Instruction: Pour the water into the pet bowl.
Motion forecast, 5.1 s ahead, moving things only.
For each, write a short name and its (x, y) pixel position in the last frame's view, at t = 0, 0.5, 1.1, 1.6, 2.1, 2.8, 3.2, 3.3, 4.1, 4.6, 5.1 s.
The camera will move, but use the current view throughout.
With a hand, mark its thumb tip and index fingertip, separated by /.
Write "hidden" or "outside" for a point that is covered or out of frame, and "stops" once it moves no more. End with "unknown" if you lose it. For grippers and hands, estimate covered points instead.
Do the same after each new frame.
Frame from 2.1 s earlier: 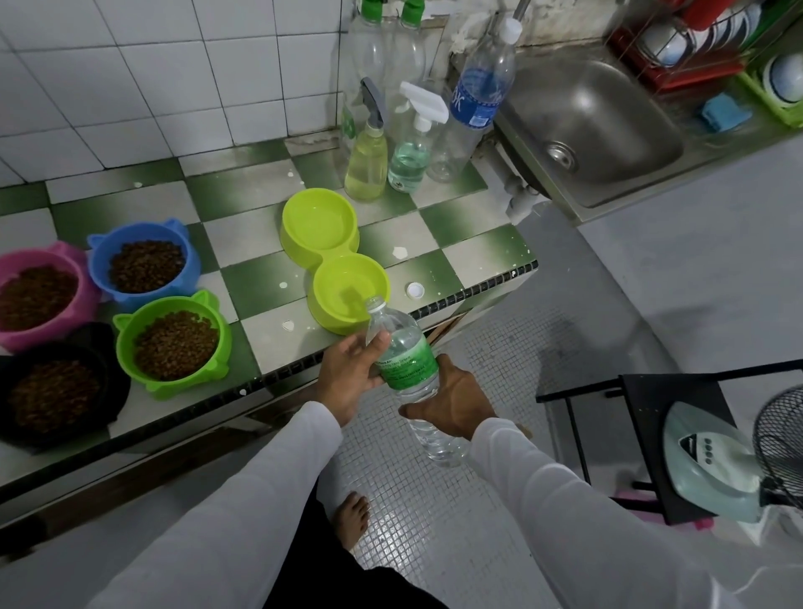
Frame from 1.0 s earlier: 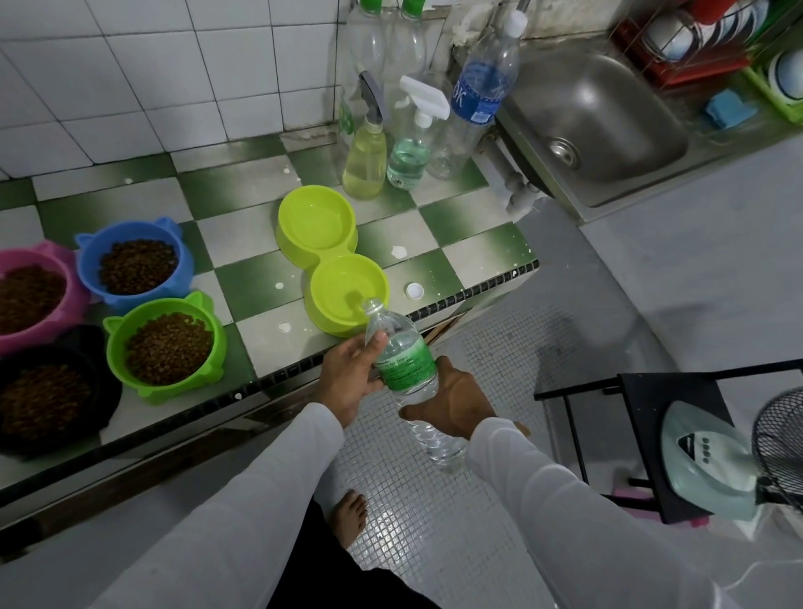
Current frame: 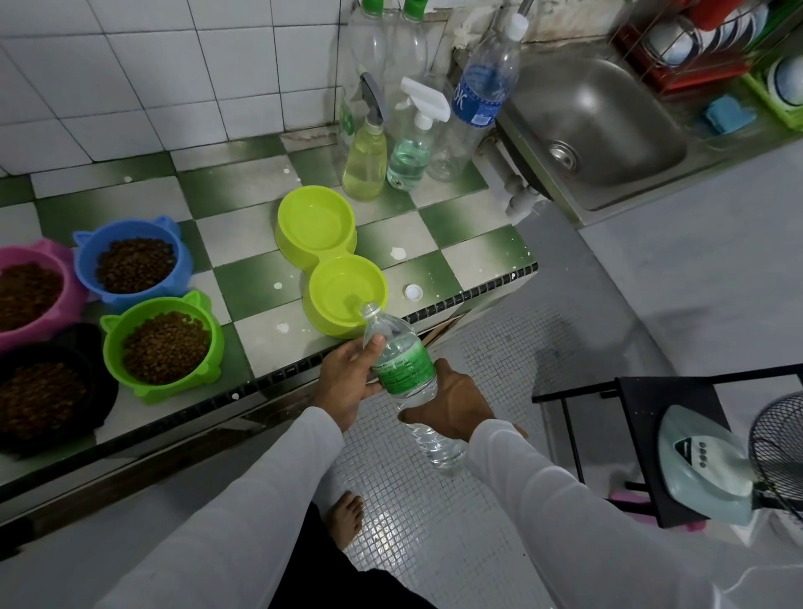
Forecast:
clear water bottle with green label: (413, 383) (410, 382) (411, 383) (410, 381) (410, 381) (409, 381) (406, 379) (406, 378) (396, 332) (385, 304) (380, 295)
left hand: (384, 336)/(387, 337) (380, 335)/(385, 335) (380, 335)/(386, 336) (380, 334)/(384, 336) (379, 334)/(385, 337) (380, 337)/(379, 338) (380, 335)/(374, 336) (379, 332)/(373, 333) (364, 278)/(363, 279) (353, 247)/(354, 254) (346, 237)/(349, 250)
right hand: (400, 412)/(425, 373) (397, 412)/(423, 372) (398, 411)/(425, 373) (397, 411)/(423, 373) (399, 411)/(425, 373) (396, 411)/(422, 372) (392, 409)/(414, 368) (391, 408)/(411, 364) (378, 364)/(403, 322) (371, 337)/(400, 296) (367, 327)/(394, 290)

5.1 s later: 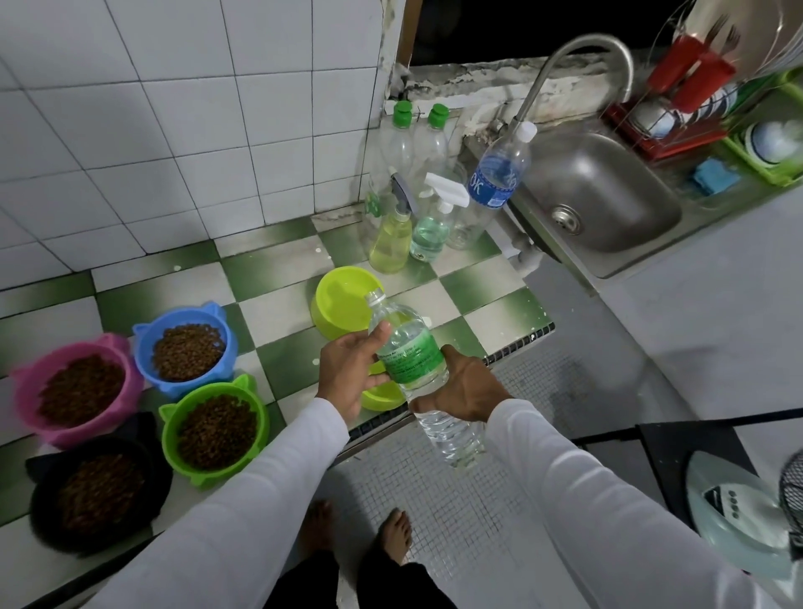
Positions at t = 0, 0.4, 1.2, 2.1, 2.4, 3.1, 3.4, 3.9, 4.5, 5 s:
left hand: (390, 326)/(390, 334) (387, 319)/(384, 335) (382, 312)/(380, 326) stops
right hand: (410, 408)/(429, 366) (410, 402)/(428, 361) (408, 392)/(426, 353) stops

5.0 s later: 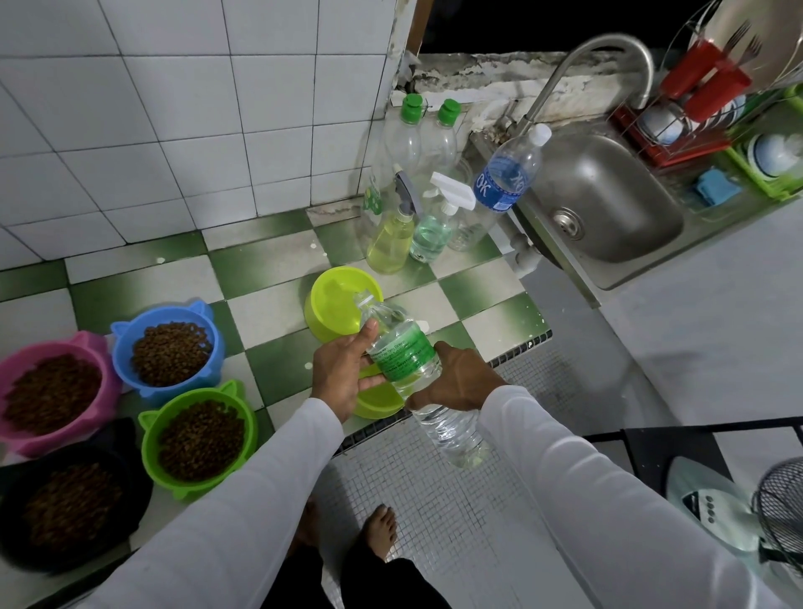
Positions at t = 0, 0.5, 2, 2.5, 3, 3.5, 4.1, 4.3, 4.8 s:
clear water bottle with green label: (414, 374) (414, 374) (414, 374) (415, 375) (417, 365) (440, 329) (459, 280) stops
left hand: (376, 322)/(378, 334) (376, 322)/(378, 333) (374, 321)/(376, 332) (377, 322)/(378, 332) (389, 311)/(383, 326) (426, 272)/(411, 280) (474, 246)/(454, 219) (486, 250)/(449, 214) (485, 266)/(453, 227)
right hand: (407, 404)/(427, 359) (406, 405)/(427, 360) (406, 405)/(427, 358) (406, 406)/(427, 358) (405, 398)/(426, 347) (423, 362)/(448, 325) (439, 317)/(462, 278) (435, 313)/(453, 269) (444, 318)/(462, 267)

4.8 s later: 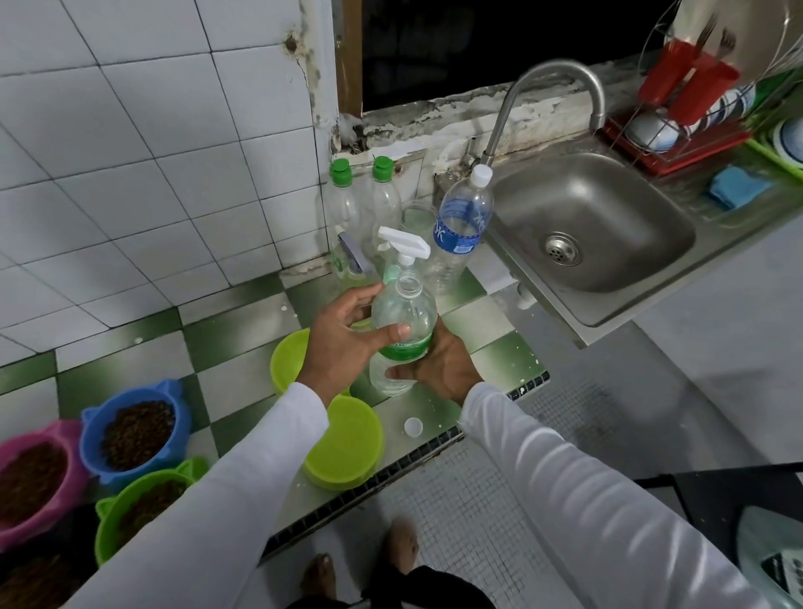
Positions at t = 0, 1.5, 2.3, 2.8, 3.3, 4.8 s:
white bottle cap: (413, 427) (415, 419) (420, 283) (410, 286) stops
right hand: (398, 379)/(414, 322) (416, 425)/(414, 406) (417, 294)/(429, 280) (409, 301)/(409, 273) (392, 305)/(442, 294) (407, 302)/(398, 275)

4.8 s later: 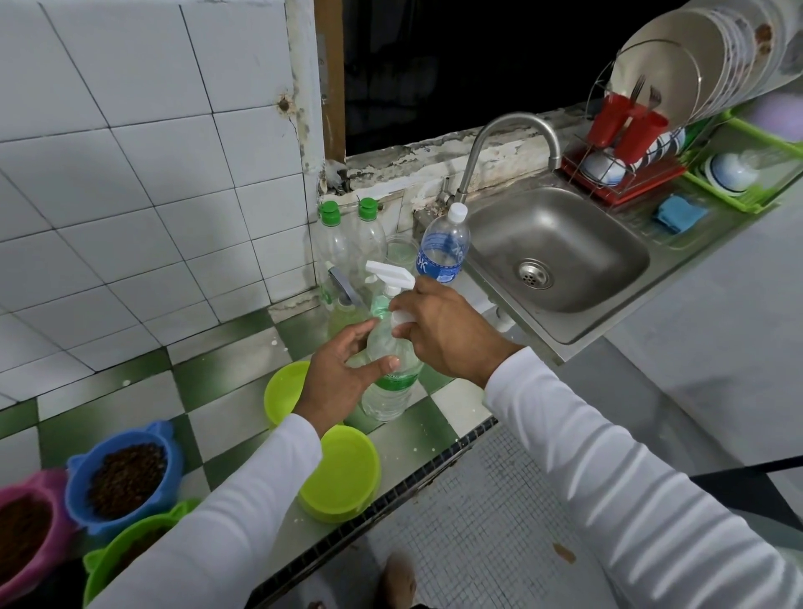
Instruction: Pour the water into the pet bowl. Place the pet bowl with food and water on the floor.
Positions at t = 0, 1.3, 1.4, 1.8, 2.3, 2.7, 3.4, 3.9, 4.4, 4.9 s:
black cat-ear bowl of kibble: (53, 594) (53, 594) (53, 594) (53, 594) (53, 594) (53, 594) outside outside outside outside
green cat-ear bowl of kibble: (134, 547) (134, 547) (134, 547) (134, 547) (134, 547) (134, 547) (142, 582) (174, 557) (169, 559) (145, 584)
left hand: (397, 363)/(378, 325) (233, 411)/(223, 348) (199, 430)/(191, 367) (54, 564)/(33, 493) outside outside outside outside outside outside
right hand: (400, 329)/(390, 305) (281, 411)/(325, 334) (250, 438)/(302, 352) (148, 561)/(205, 427) outside/(83, 571) outside outside/(167, 574) (178, 593)/(205, 568) (172, 598)/(202, 571) outside/(154, 573)

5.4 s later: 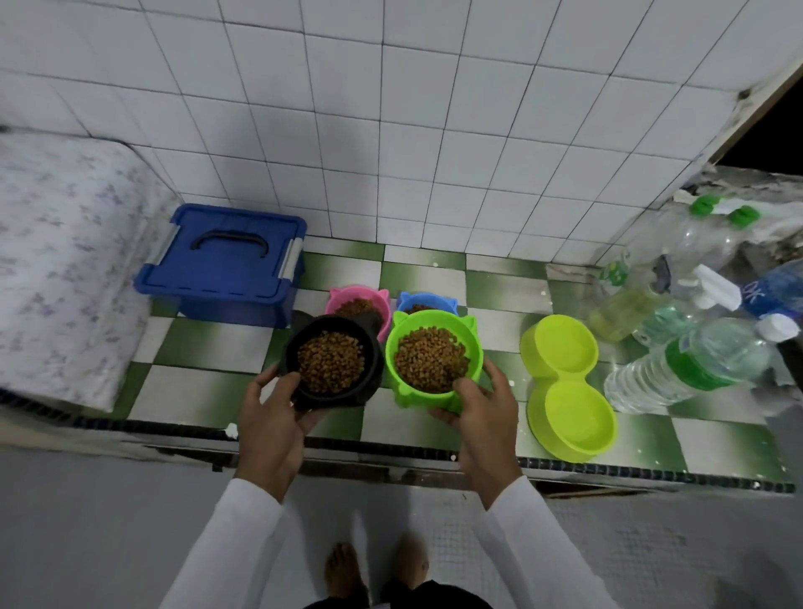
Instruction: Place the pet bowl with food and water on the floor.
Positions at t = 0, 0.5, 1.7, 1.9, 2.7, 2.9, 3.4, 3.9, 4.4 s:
black cat-ear bowl of kibble: (333, 362) (294, 313) outside outside outside outside outside outside outside
green cat-ear bowl of kibble: (433, 358) (419, 296) outside outside outside outside outside outside outside
left hand: (299, 377)/(288, 365) (249, 335)/(232, 325) outside outside outside outside outside outside outside
right hand: (457, 385)/(469, 351) (453, 320)/(469, 284) outside outside outside outside outside outside outside

